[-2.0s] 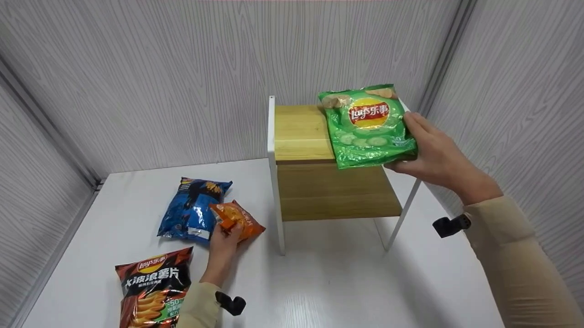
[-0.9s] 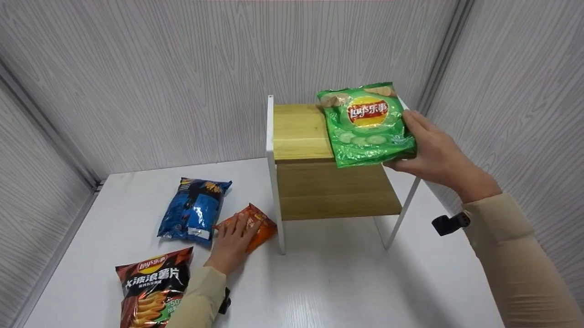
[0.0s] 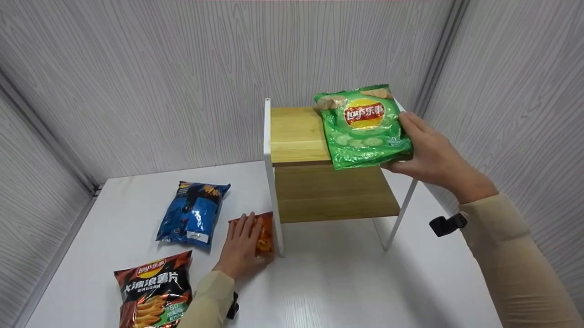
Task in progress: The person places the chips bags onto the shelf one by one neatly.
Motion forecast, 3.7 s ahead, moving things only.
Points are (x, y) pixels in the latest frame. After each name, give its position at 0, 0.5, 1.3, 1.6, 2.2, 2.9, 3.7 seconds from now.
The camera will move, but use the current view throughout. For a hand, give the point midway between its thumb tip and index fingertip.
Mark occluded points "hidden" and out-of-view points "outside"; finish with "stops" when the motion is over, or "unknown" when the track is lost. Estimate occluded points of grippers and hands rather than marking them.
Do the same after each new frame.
small orange corn chips bag: (253, 235) (252, 234) (250, 224) (248, 221) (241, 207) (230, 173) (231, 123)
left hand: (263, 235) (266, 233) (253, 223) (249, 220) (239, 206) (227, 175) (231, 125)

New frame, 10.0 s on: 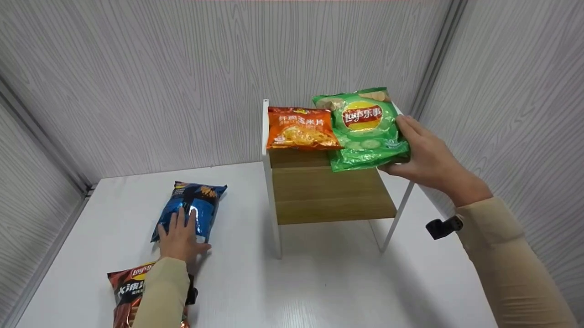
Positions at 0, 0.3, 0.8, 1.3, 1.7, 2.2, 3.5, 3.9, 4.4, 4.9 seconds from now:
blue and black Lay's chips bag: (190, 212) (190, 212) (191, 211) (195, 212) (195, 211) (196, 214) (217, 207) (222, 211) (225, 216) (220, 221)
left hand: (199, 224) (204, 225) (206, 224) (213, 228) (211, 226) (201, 218) (191, 204) (194, 212) (198, 223) (189, 232)

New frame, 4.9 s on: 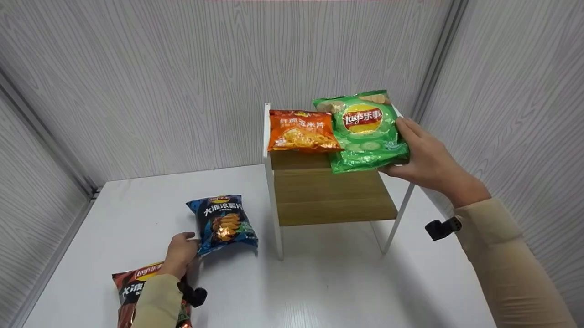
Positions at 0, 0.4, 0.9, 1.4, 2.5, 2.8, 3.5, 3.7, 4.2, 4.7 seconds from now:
left hand: (192, 234) (196, 206) (239, 204) (244, 223) (240, 228) (240, 229) (231, 224) (228, 222) (223, 219) (219, 215)

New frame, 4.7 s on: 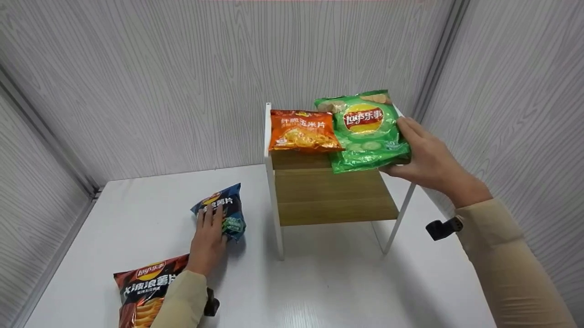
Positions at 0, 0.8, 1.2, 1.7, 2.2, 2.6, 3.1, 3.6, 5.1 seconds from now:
blue and black Lay's chips bag: (220, 214) (213, 206) (204, 205) (201, 196) (198, 193) (215, 200) (244, 222) (273, 245) (339, 225)
left hand: (220, 215) (204, 210) (191, 212) (182, 205) (178, 206) (191, 213) (218, 226) (251, 255) (327, 229)

